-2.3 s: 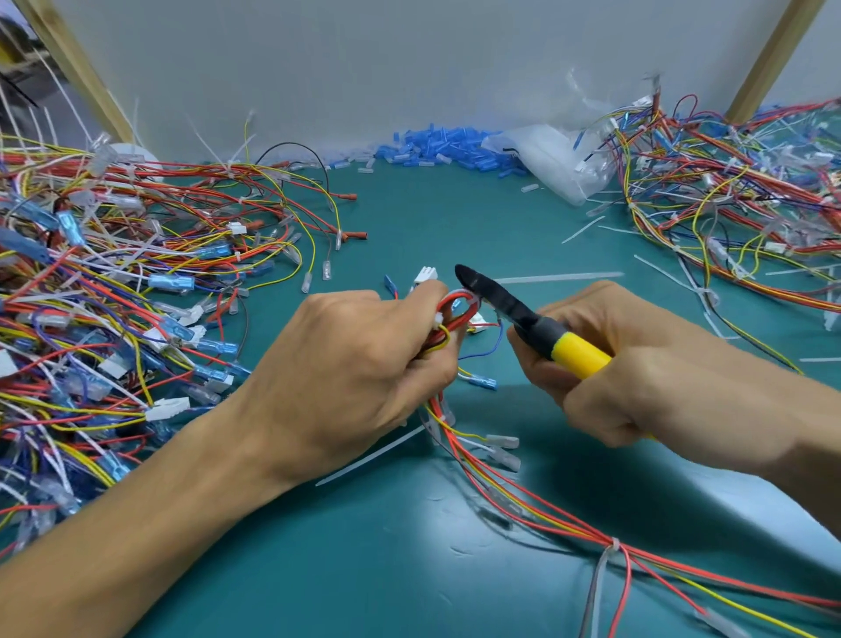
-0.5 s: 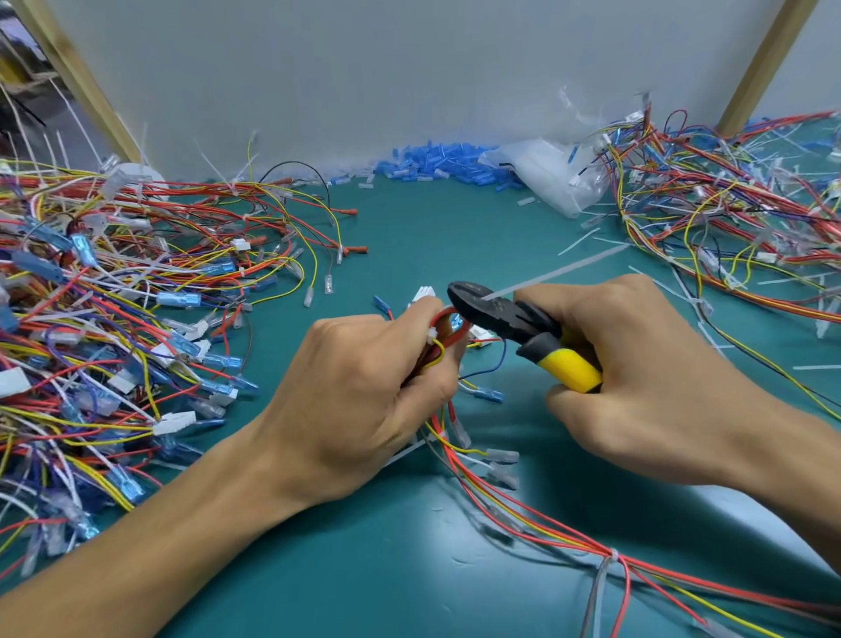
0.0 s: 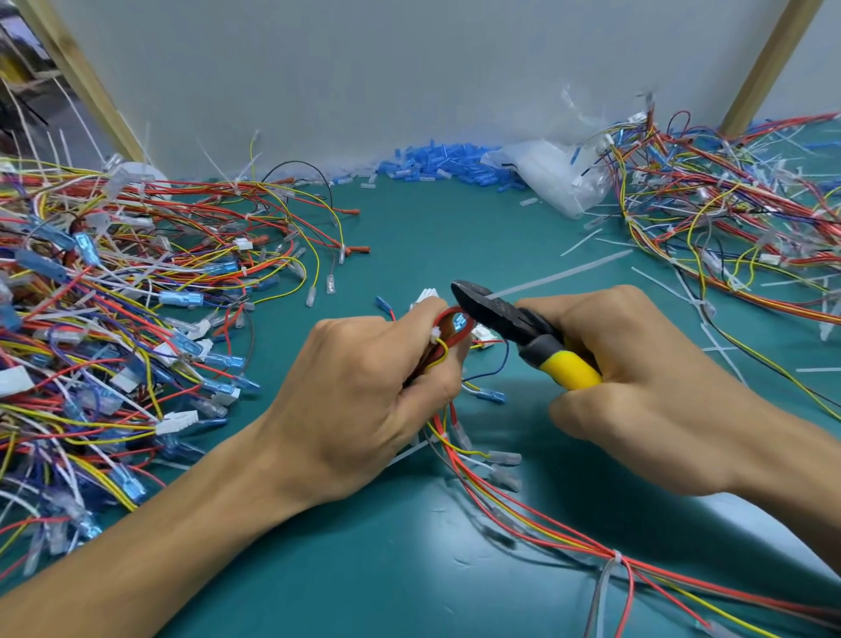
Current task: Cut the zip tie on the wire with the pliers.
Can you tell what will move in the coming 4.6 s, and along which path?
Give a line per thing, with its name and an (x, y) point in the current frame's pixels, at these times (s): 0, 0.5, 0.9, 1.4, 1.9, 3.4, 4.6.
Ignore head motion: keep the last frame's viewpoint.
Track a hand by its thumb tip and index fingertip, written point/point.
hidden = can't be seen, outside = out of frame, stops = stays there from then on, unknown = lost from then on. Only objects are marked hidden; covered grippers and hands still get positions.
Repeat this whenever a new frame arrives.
right hand: (567, 408)/(574, 377) (570, 392)/(578, 369) (569, 400)/(577, 376) (574, 398)/(580, 369) (564, 398)/(562, 373) (564, 401)/(551, 374) (562, 406)/(575, 371)

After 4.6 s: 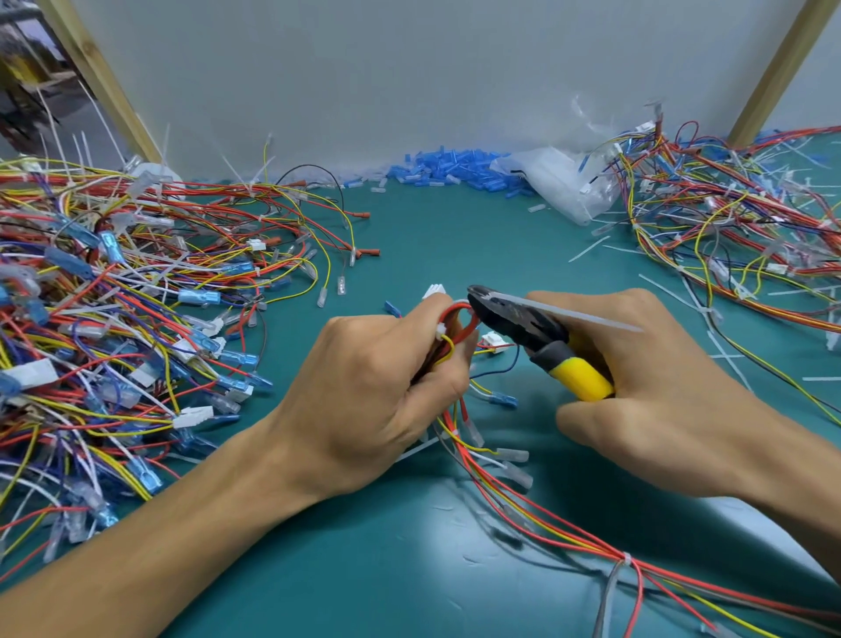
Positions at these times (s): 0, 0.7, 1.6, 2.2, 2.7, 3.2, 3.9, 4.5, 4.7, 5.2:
yellow and black cutting pliers: (553, 355) (551, 363) (576, 323) (603, 289) (658, 245) (647, 255) (679, 235) (668, 247) (660, 250) (631, 280)
zip-tied multicolored wire bundle: (449, 431) (486, 385) (468, 394) (514, 326) (564, 266) (557, 276) (542, 310) (537, 334) (529, 336) (516, 375)
left hand: (463, 324)/(429, 357) (465, 332)/(435, 351) (448, 281)/(416, 335) (424, 261)/(399, 254) (400, 282)/(351, 197) (412, 287)/(380, 231) (402, 304)/(370, 196) (426, 370)/(468, 383) (464, 392)/(481, 391) (521, 350)/(491, 358)
right hand: (571, 408)/(584, 373) (582, 413)/(591, 379) (550, 412)/(537, 383) (544, 357)/(561, 359) (581, 279)/(579, 307) (569, 300)/(607, 334) (564, 272)/(600, 266) (540, 278)/(594, 272) (529, 291)/(594, 277) (510, 317)/(569, 303)

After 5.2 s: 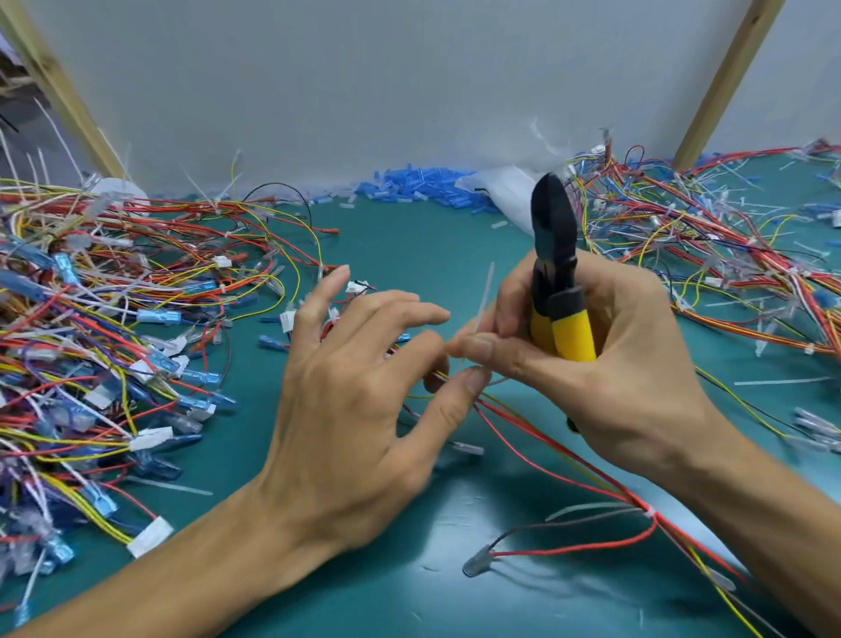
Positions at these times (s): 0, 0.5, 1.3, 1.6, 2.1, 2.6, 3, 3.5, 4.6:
yellow and black cutting pliers: (562, 300) (572, 308) (627, 266) (629, 262) (570, 279) (532, 261) (487, 313) (472, 334) (475, 352)
zip-tied multicolored wire bundle: (467, 388) (441, 403) (458, 409) (458, 406) (448, 386) (372, 308) (368, 292) (402, 314) (401, 324)
left hand: (472, 365)/(448, 372) (455, 404)/(444, 361) (463, 401)/(428, 402) (469, 412)/(432, 406) (448, 372)/(412, 405) (373, 292)/(368, 326) (376, 285)/(354, 336) (400, 313)/(370, 356) (401, 322)/(362, 375)
right hand: (458, 334)/(509, 322) (456, 348)/(534, 339) (495, 317)/(592, 294) (499, 311)/(593, 292) (506, 332)/(538, 316) (548, 228)/(506, 278) (490, 326)/(474, 347) (461, 354)/(457, 362) (466, 333)/(452, 385)

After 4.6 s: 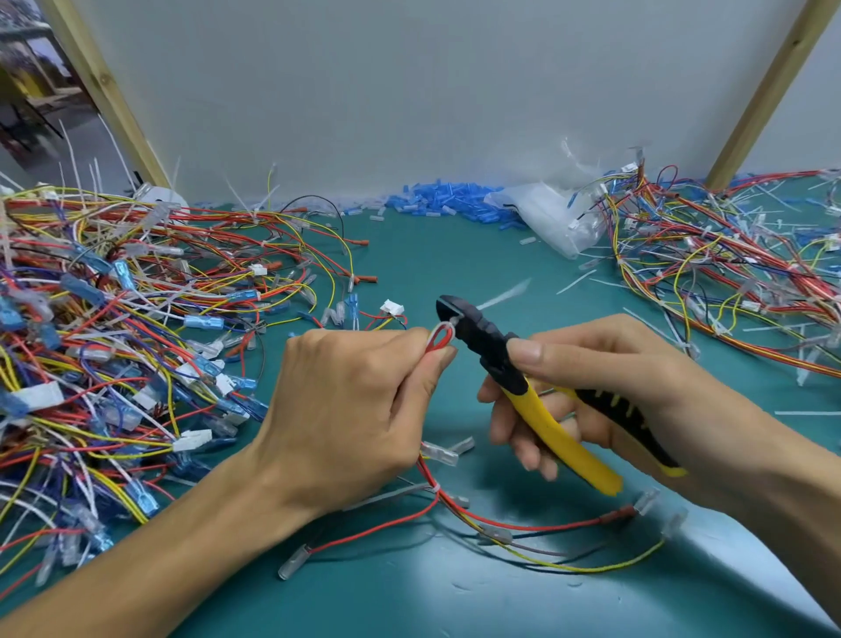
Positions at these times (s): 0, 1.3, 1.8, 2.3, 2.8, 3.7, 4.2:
yellow and black cutting pliers: (515, 371) (512, 370) (512, 367) (515, 380) (520, 388) (545, 333) (544, 328)
zip-tied multicolored wire bundle: (439, 339) (436, 350) (432, 343) (439, 351) (441, 355) (403, 357) (402, 327)
left hand: (439, 338)/(399, 388) (442, 341)/(412, 374) (434, 331)/(410, 372) (437, 336)/(414, 364) (443, 339)/(414, 371) (402, 289)/(398, 348) (375, 277)/(369, 235)
right hand: (509, 352)/(488, 402) (494, 395)/(508, 398) (492, 395)/(487, 378) (480, 410)/(517, 416) (488, 416)/(544, 418) (492, 389)/(509, 394) (495, 380)/(519, 387)

